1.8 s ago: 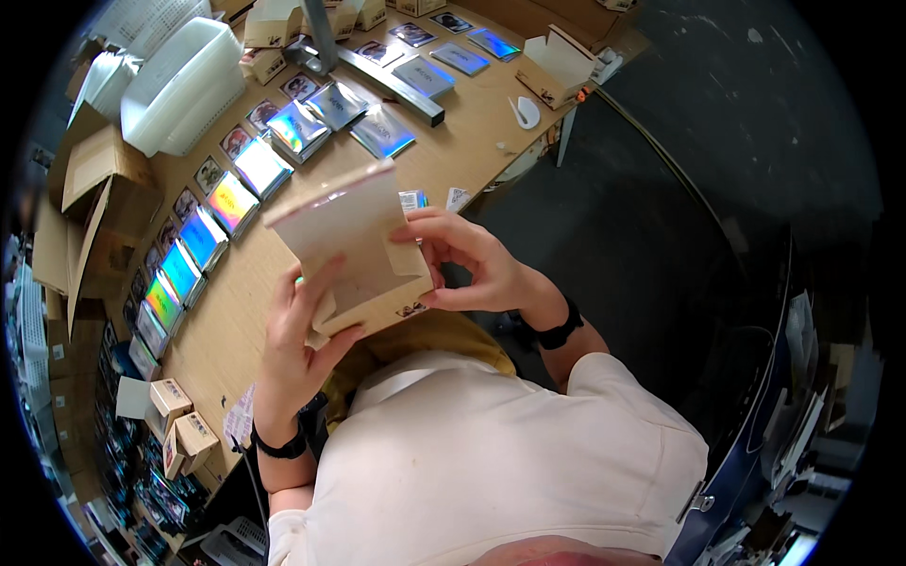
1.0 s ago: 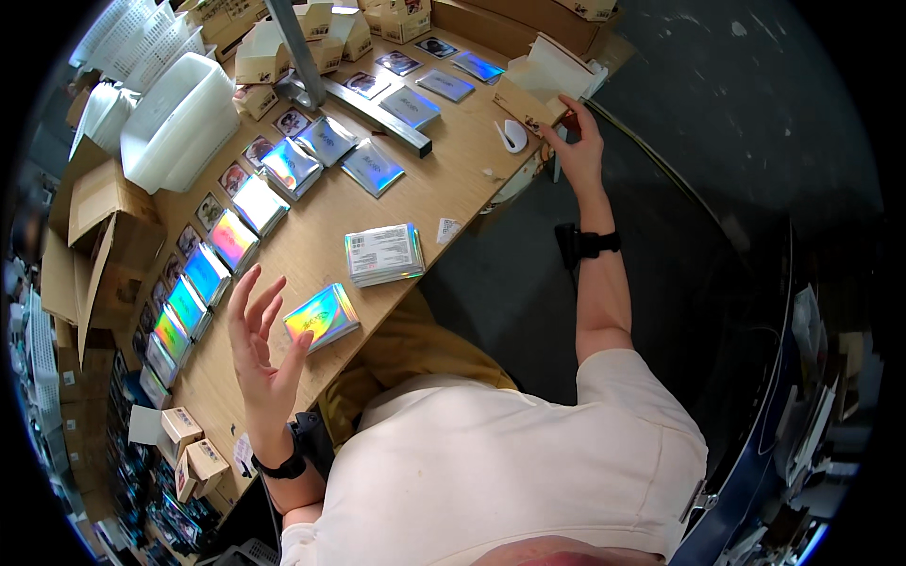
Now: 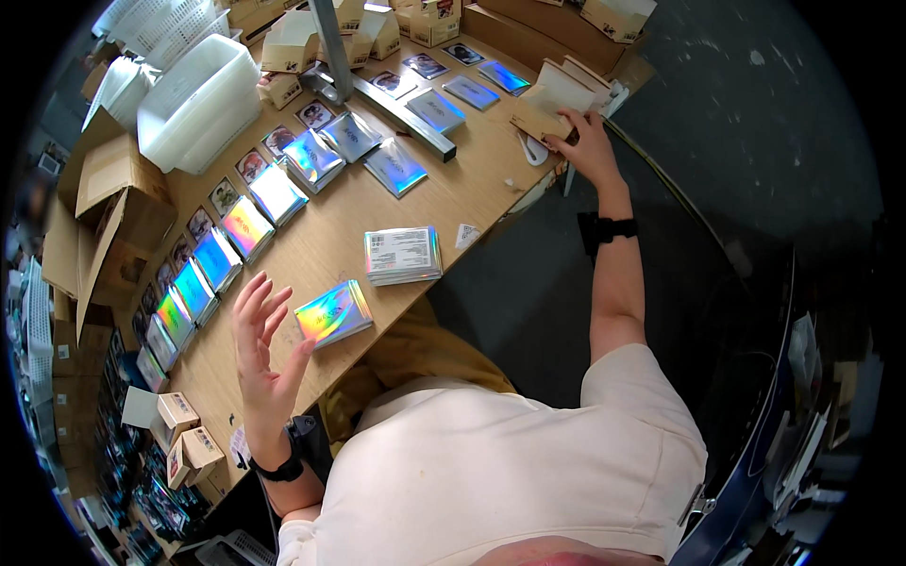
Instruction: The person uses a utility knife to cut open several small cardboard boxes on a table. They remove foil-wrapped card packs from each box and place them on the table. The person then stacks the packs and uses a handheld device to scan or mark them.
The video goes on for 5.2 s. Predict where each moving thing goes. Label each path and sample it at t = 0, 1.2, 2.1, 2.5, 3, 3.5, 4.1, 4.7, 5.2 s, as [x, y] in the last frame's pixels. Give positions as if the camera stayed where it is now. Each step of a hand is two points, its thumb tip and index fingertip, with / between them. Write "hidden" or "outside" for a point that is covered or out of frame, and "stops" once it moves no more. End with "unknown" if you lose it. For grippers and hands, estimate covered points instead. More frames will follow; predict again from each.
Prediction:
small tan cardboard box: [193, 457] [187, 464] [247, 392] [248, 392] [245, 401] [252, 391] [243, 423] [232, 412] [225, 408]
left hand: [308, 341]/[269, 285] [215, 442]/[187, 491] [281, 398]/[232, 391] [239, 402]/[234, 395] [247, 411]/[211, 378] [280, 420]/[231, 371] [266, 447]/[218, 411] [240, 430]/[186, 373] [212, 432]/[175, 386]
right hand: [549, 138]/[560, 112] [475, 151]/[474, 123] [273, 338]/[258, 311] [277, 315]/[247, 310] [315, 366]/[307, 369] [333, 364]/[319, 367] [271, 387]/[247, 368] [266, 384]/[238, 379] [244, 388]/[231, 367]

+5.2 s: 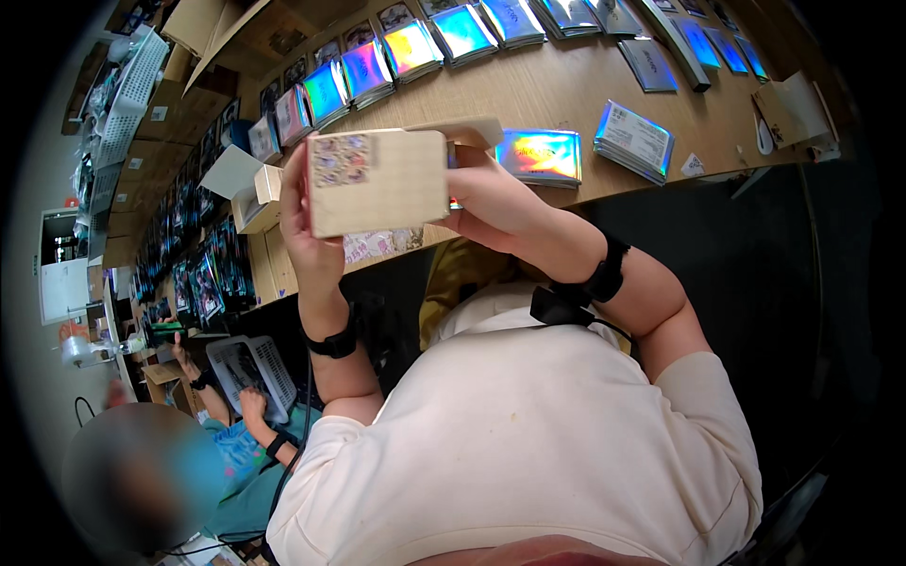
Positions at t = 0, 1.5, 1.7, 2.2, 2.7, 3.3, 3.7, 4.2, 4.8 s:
small tan cardboard box: [379, 181] [335, 165] [361, 173] [535, 150] [731, 132] [767, 127] stops
small tan cardboard box: [255, 194] [255, 194] [255, 194] [265, 180] [268, 187] [374, 123] [590, 136] [471, 141] [466, 152]
left hand: [328, 212]/[303, 145] [341, 232]/[310, 187] [366, 245]/[326, 184] [285, 197]/[245, 187] [271, 187]/[255, 184] [371, 194]/[335, 160] [573, 229]/[600, 202] [445, 182]/[456, 134] [432, 171]/[412, 78]
right hand: [406, 176]/[393, 150] [435, 246]/[420, 191] [437, 231]/[437, 137] [551, 235]/[579, 135] [704, 190]/[757, 154] [736, 150]/[786, 157] [550, 239]/[673, 141] [508, 221]/[621, 102] [484, 197]/[476, 135]

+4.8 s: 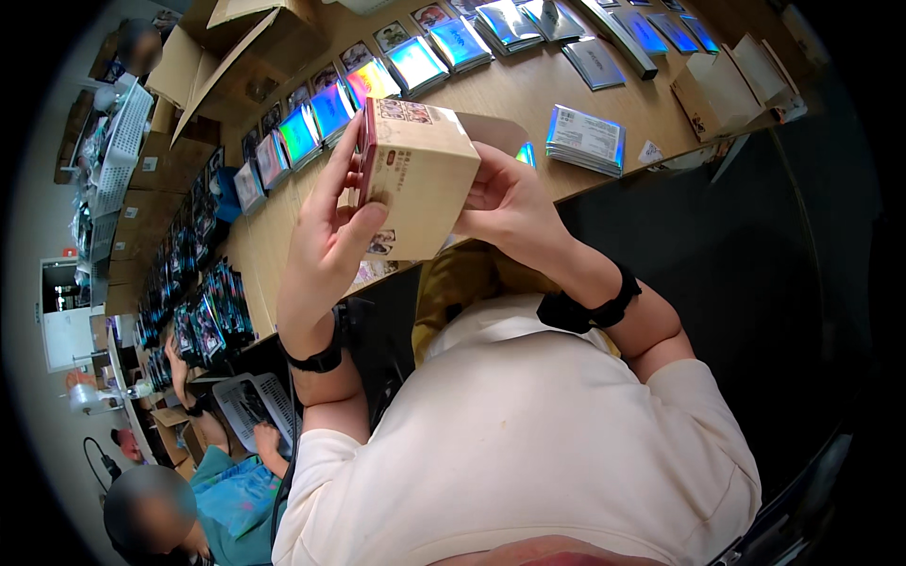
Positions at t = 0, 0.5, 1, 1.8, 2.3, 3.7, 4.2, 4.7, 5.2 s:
small tan cardboard box: [713, 93] [713, 93] [713, 93] [713, 93] [713, 93] [713, 93] [714, 92] [716, 50] outside
small tan cardboard box: [413, 177] [416, 161] [297, 195] [253, 256] [241, 282] [553, 300] [457, 119] outside outside
stack of holographic foil card packs: hidden [470, 167] [481, 123] [397, 160] [321, 242] [315, 236] stops
left hand: [384, 198]/[360, 119] [351, 181]/[373, 144] [239, 230]/[264, 186] [242, 291]/[250, 249] [225, 310]/[233, 269] [502, 329]/[492, 240] [412, 190]/[380, 106] outside outside
right hand: [435, 215]/[424, 160] [446, 172]/[449, 146] [507, 114]/[486, 92] [422, 156]/[421, 139] [329, 240]/[327, 223] [600, 287]/[609, 214] [701, 133]/[765, 128] [708, 122]/[756, 82] outside

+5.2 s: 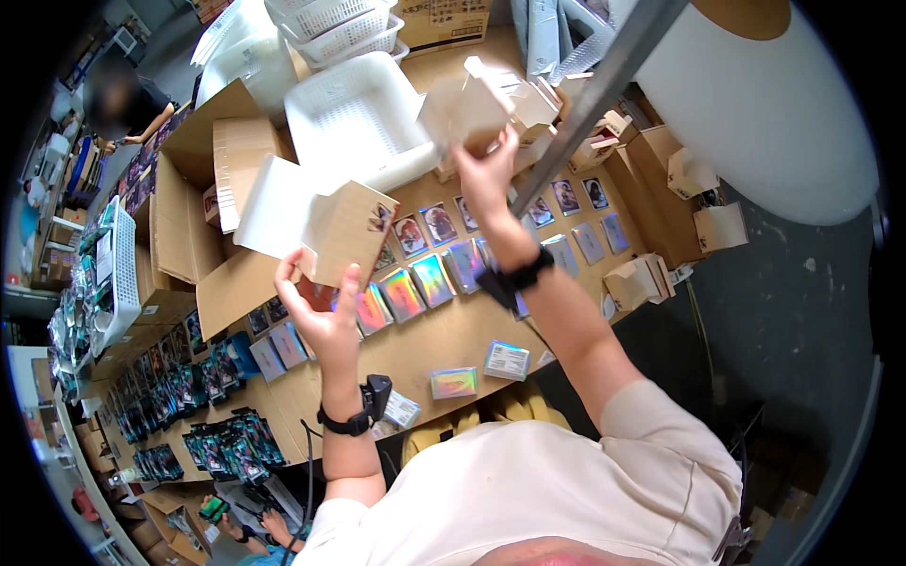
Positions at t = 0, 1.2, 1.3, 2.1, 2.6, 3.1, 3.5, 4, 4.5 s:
small tan cardboard box: [630, 283] [619, 282] [617, 281] [626, 221] [550, 76] hidden hidden hidden hidden
small tan cardboard box: [655, 276] [648, 274] [645, 274] [652, 219] [582, 88] hidden hidden hidden hidden
small tan cardboard box: [335, 229] [530, 262] [530, 260] [411, 155] [391, 167] [418, 124] [434, 82] [424, 87] hidden
left hand: [357, 268]/[305, 246] [523, 299]/[496, 256] [525, 298]/[498, 255] [422, 177]/[379, 164] [399, 189]/[357, 178] [424, 133]/[388, 116] [456, 88]/[427, 85] [431, 80]/[421, 91] [420, 145]/[409, 136]
right hand: [450, 146]/[497, 125] [646, 290]/[662, 277] [644, 288]/[658, 274] [663, 236]/[669, 228] [555, 78]/[551, 82] [548, 100]/[538, 97] [616, 256]/[607, 251] [642, 305]/[637, 300] [703, 239]/[723, 245]

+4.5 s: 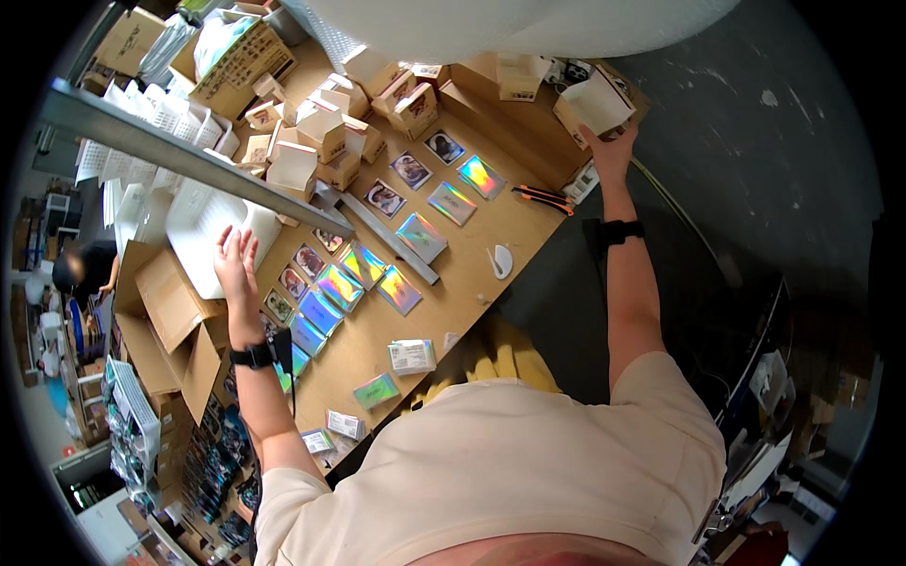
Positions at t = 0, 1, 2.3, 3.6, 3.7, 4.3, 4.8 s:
small tan cardboard box: [593, 108] [356, 77] hidden hidden hidden hidden hidden
stack of holographic foil card packs: [375, 391] [375, 391] [375, 391] [382, 404] [380, 403] [372, 429] [384, 435]
left hand: [234, 233]/[230, 226] [245, 387]/[236, 383] [291, 488]/[282, 488] [379, 420]/[355, 416] [381, 419]/[354, 414] [370, 427]/[364, 403] [368, 428]/[379, 400]
right hand: [583, 127]/[620, 120] [360, 101]/[390, 72] [409, 380]/[396, 377] [398, 392]/[389, 394] [399, 392]/[390, 393] [393, 421]/[381, 416] [410, 439]/[356, 428]

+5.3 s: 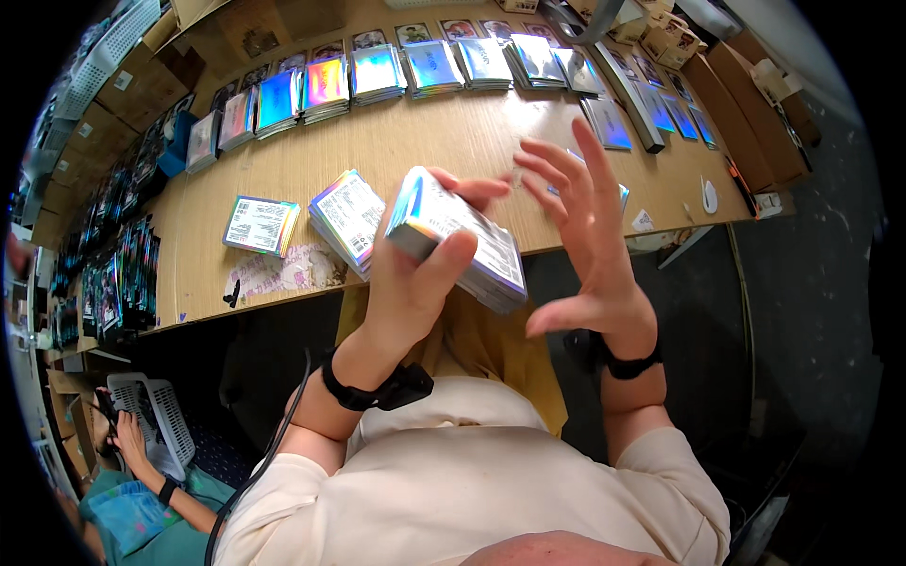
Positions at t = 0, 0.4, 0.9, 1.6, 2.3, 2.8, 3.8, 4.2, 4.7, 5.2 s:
stack of holographic foil card packs: [456, 241] [446, 268] [420, 255] [193, 214] [190, 228] stops
stack of holographic foil card packs: [350, 219] [350, 219] [350, 219] [350, 219] [350, 219] [350, 219] [350, 219] [367, 234] [362, 249] [351, 206]
stack of holographic foil card packs: [260, 225] [260, 225] [260, 225] [260, 225] [260, 225] [266, 237] [247, 229] [236, 224] stops
left hand: [464, 234]/[454, 181] [513, 328]/[437, 223] [431, 285]/[428, 195] [213, 232]/[190, 219] [247, 244]/[269, 174] [256, 264]/[259, 216] [289, 219]/[338, 156] [323, 246]/[377, 201] [321, 255]/[358, 202] [273, 245]/[255, 189]
right hand: [513, 331]/[573, 124] [501, 253]/[462, 221] [458, 253]/[465, 197] [447, 283]/[451, 198] [467, 286]/[474, 203] [482, 290]/[489, 214] [481, 287]/[480, 223] [484, 285]/[483, 229] [373, 230]/[387, 200] [400, 215]/[388, 185]

